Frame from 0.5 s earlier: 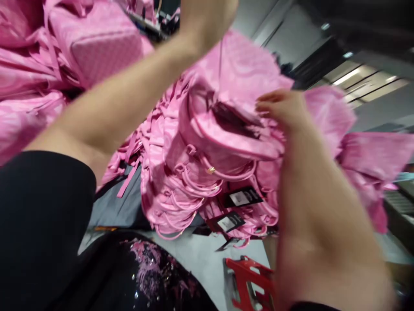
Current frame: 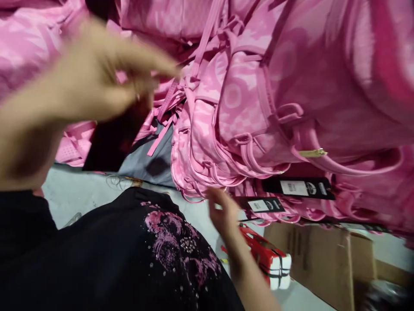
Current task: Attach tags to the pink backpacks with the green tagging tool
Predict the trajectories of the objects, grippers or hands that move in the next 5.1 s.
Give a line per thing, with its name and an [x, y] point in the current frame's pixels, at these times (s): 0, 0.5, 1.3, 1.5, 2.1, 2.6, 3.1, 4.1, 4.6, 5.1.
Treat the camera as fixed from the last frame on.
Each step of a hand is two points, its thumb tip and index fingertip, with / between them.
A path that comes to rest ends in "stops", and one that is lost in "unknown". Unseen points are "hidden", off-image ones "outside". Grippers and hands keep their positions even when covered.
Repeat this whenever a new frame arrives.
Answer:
black hang tag with string: hidden [156, 184] [152, 201] [154, 199] [162, 197] [167, 193] [170, 193] hidden hidden hidden
right hand: [202, 189]/[200, 185] [179, 197]/[178, 189] [176, 196]/[178, 197] [176, 196]/[177, 197] [173, 192]/[172, 195] [176, 188]/[174, 190] [176, 184]/[175, 191] [175, 186]/[173, 189] [175, 185]/[173, 189] [179, 183]/[175, 190]

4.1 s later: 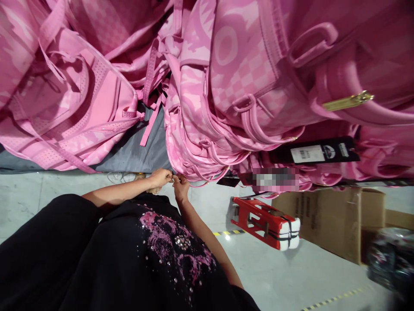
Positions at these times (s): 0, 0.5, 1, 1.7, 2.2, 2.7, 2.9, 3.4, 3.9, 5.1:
right hand: [175, 174]/[174, 178] [174, 174]/[173, 178] [178, 171]/[176, 178] [178, 171]/[177, 179] [180, 172]/[178, 179] [180, 175]/[179, 181] [180, 176]/[179, 182] [180, 173]/[179, 176] [272, 137]/[261, 140] [210, 177]/[206, 168]

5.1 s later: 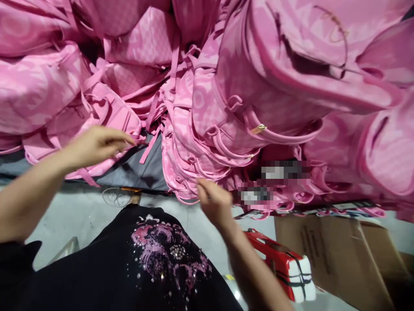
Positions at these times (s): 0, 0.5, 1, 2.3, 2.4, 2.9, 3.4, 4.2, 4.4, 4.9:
black hang tag with string: hidden [154, 185] [155, 184] hidden hidden hidden hidden hidden [168, 187] [168, 188]
left hand: [135, 142]/[139, 142] [157, 176]/[163, 177] [172, 182]/[172, 184] [174, 185]/[174, 188] [174, 184]/[174, 189] [175, 186]/[174, 189] [174, 186]/[173, 190] [172, 183]/[173, 187] [171, 180]/[172, 183] [172, 176]/[170, 182]
right hand: [195, 183]/[192, 176] [182, 187]/[181, 179] [185, 187]/[181, 188] [178, 179]/[178, 185] [178, 180]/[177, 185] [178, 181]/[177, 185] [177, 183]/[176, 186] [176, 181]/[175, 186] [177, 181]/[175, 179] [176, 178]/[171, 181]

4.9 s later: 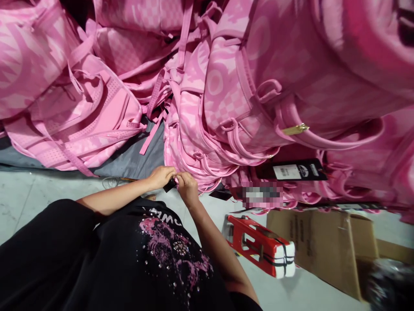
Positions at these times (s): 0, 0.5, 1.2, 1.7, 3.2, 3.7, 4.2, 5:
black hang tag with string: [169, 185] [169, 184] [169, 182] [171, 183] [172, 186] [174, 190] stops
left hand: [174, 173]/[172, 179] [174, 177]/[173, 179] [177, 176]/[177, 176] [174, 177]/[176, 180] [171, 181]/[173, 184] [174, 184]/[174, 186] stops
right hand: [178, 176]/[173, 178] [178, 175]/[173, 179] [182, 177]/[177, 177] [182, 178]/[177, 181] [180, 182]/[178, 179] [180, 183]/[180, 180] [181, 183]/[181, 181] [182, 182]/[183, 182]

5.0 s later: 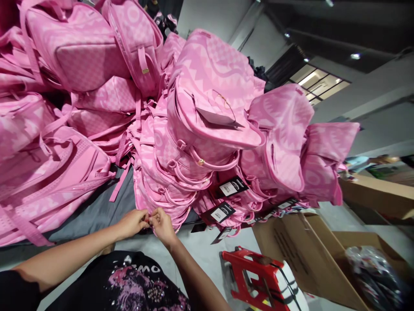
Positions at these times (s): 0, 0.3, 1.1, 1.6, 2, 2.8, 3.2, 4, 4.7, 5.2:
black hang tag with string: [146, 230] [147, 229] [140, 222] [140, 222] [140, 222] hidden hidden hidden hidden hidden
black hang tag with string: [217, 119] [217, 119] [217, 119] [226, 120] [179, 177] [139, 227] [139, 216] [140, 199] [143, 195] [149, 191]
left hand: [145, 222]/[147, 223] [146, 221]/[147, 223] [148, 180]/[150, 178] [228, 103]/[226, 88] [158, 178]/[151, 182] [134, 223]/[136, 223] [139, 203]/[142, 202] [129, 177]/[135, 175] [145, 194]/[143, 195] [148, 184]/[150, 185]
right hand: [151, 219]/[152, 218] [151, 218]/[152, 217] [261, 125]/[257, 128] [239, 103]/[237, 111] unknown

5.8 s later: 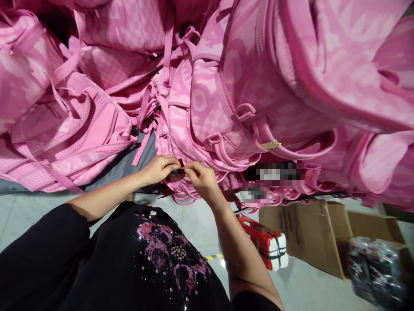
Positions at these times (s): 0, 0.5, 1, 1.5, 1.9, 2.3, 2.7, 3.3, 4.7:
black hang tag with string: [175, 174] [176, 175] [175, 176] [174, 177] [175, 181] [178, 182] [179, 182] [178, 179] hidden
left hand: [178, 167]/[180, 170] [178, 169]/[180, 172] [178, 173]/[176, 173] [176, 172]/[176, 176] [180, 175]/[176, 179] [184, 179]/[179, 180] [187, 177]/[182, 179] [182, 175]/[181, 176] unknown

